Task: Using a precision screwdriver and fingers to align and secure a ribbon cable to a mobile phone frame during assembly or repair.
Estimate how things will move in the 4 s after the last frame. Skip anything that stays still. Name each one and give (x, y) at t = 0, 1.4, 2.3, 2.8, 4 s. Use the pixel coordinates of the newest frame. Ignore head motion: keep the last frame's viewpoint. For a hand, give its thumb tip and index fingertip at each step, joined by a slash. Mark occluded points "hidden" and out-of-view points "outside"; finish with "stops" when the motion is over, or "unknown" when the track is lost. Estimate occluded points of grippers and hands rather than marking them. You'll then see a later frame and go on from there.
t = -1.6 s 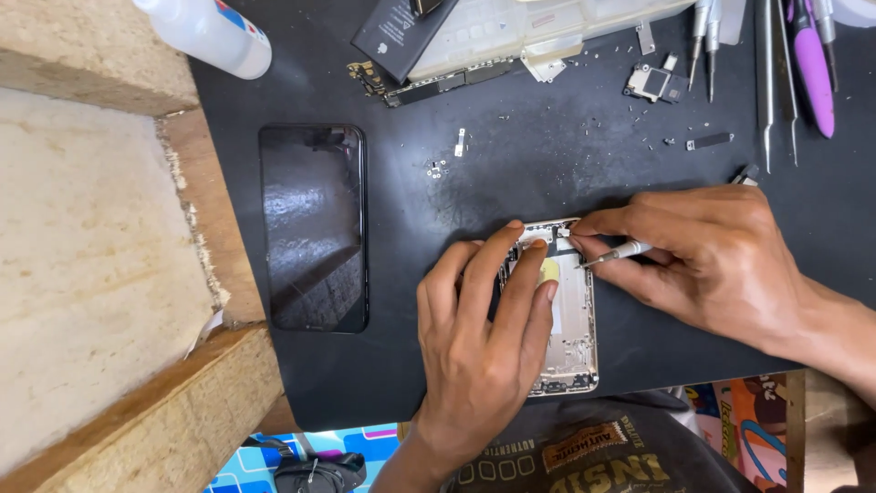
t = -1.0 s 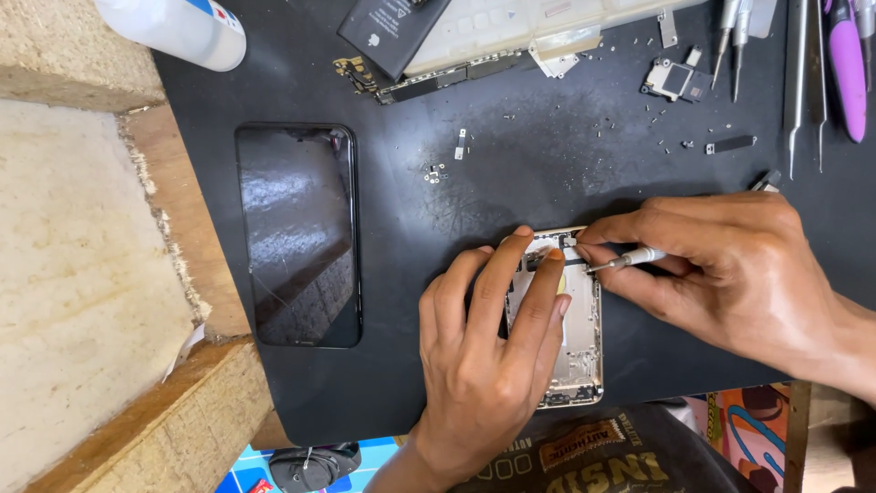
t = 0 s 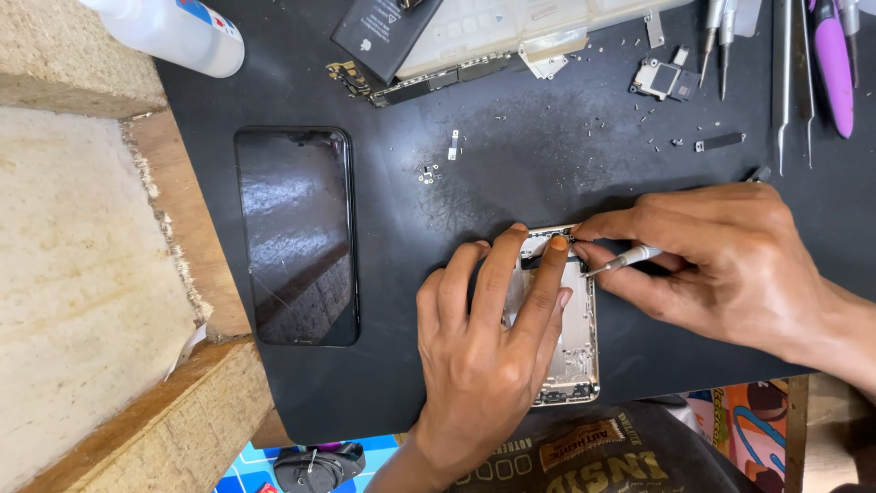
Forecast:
silver precision screwdriver with red cap: (646, 253) (631, 252) (626, 252) (622, 257) (631, 251)

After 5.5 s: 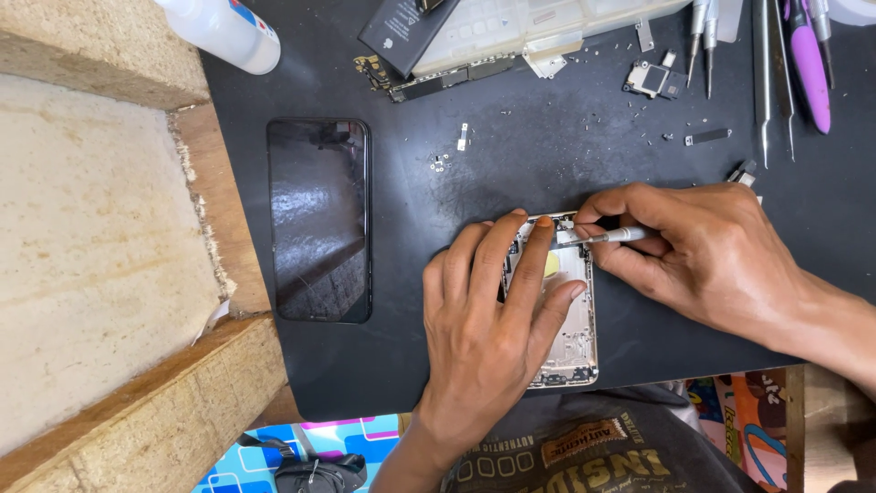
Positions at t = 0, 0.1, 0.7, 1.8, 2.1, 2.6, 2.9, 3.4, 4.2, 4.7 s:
silver precision screwdriver with red cap: (637, 234) (634, 238) (634, 273) (632, 244) (631, 240) (628, 245) (625, 251) (634, 247) (619, 260) (625, 260)
small ribbon cable piece: (567, 226) (567, 227) (553, 267) (560, 230) stops
left hand: (579, 279)/(547, 229) (574, 279)/(545, 229) (538, 277)/(544, 266) (525, 274)/(531, 255) (535, 272)/(533, 241) (543, 267)/(545, 237) (544, 268)/(547, 235) (547, 269)/(547, 232) (555, 266)/(550, 223) (556, 269)/(548, 226)
right hand: (591, 247)/(589, 217) (588, 251)/(588, 220) (572, 277)/(571, 248) (579, 258)/(578, 227) (575, 246)/(575, 223) (570, 241)/(586, 234) (564, 242)/(592, 240) (572, 246)/(579, 228) (572, 247)/(578, 230) (577, 245)/(581, 236)

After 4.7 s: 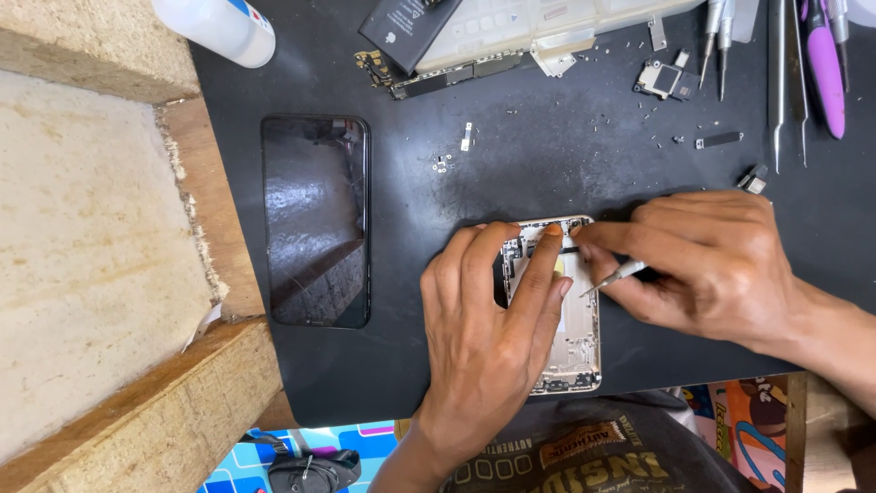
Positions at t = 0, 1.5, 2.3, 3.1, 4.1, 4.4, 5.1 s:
silver precision screwdriver with red cap: (634, 267) (663, 248) (628, 282) (626, 283) (630, 285) (630, 280) (634, 278)
right hand: (583, 250)/(588, 241) (616, 211)/(599, 211) (591, 245)/(574, 240) (596, 244)/(574, 243) (598, 243)/(576, 240) (602, 239)/(580, 235) (606, 233)/(575, 228)

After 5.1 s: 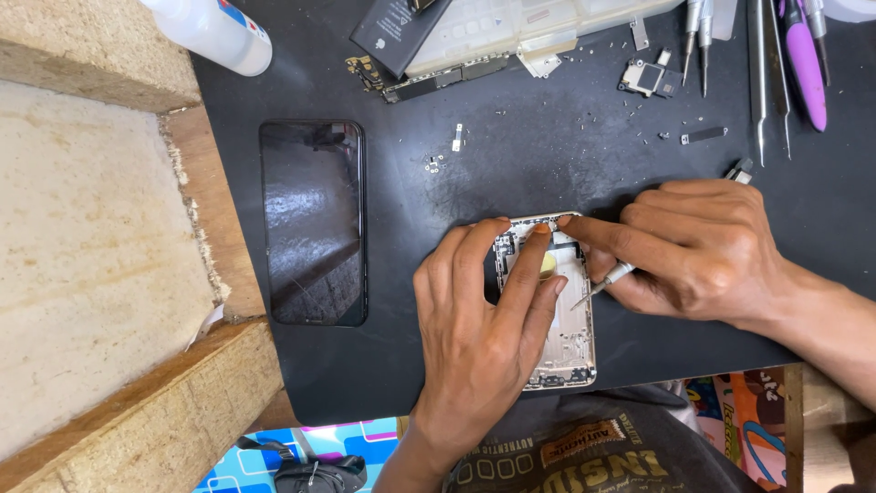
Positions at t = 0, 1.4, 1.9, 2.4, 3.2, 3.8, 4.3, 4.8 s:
right hand: (595, 228)/(565, 224) (580, 241)/(564, 228) (582, 239)/(565, 228) (585, 232)/(567, 233) (572, 253)/(565, 242) (574, 248)/(562, 237) (582, 238)/(572, 233) (583, 240)/(573, 238)

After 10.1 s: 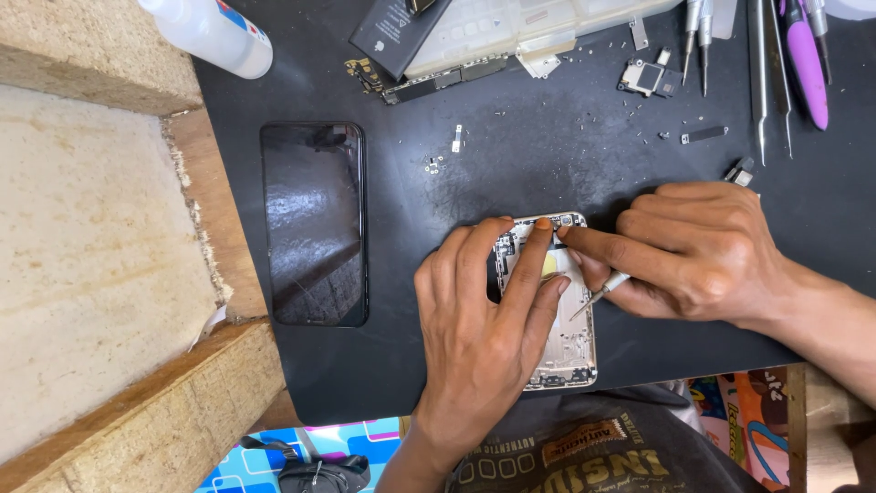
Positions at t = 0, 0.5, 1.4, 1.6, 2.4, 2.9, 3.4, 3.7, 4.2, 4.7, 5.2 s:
silver precision screwdriver with red cap: (617, 279) (630, 271) (633, 268) (627, 270) (613, 262) (842, 36) outside (846, 49) stops
small ribbon cable piece: (560, 225) (562, 224) (564, 224) (560, 225) (556, 229) (564, 229) (564, 229) (564, 229) (554, 230) (562, 231) (568, 290)
left hand: (562, 277)/(545, 223) (562, 277)/(548, 227) (560, 275)/(546, 228) (560, 276)/(547, 226) (560, 276)/(543, 226) (562, 278)/(547, 234) (562, 284)/(549, 237) (563, 284)/(548, 234) (561, 279)/(543, 233) (561, 286)/(541, 242) (560, 311)/(568, 302)
right hand: (584, 240)/(567, 234) (584, 238)/(576, 230) (590, 237)/(581, 235) (587, 238)/(577, 235) (553, 243)/(576, 228) (838, 57)/(850, 31) (793, 48)/(829, 1) (605, 242)/(596, 219) (560, 237)/(563, 216) (576, 241)/(572, 224) (583, 295)/(585, 285)

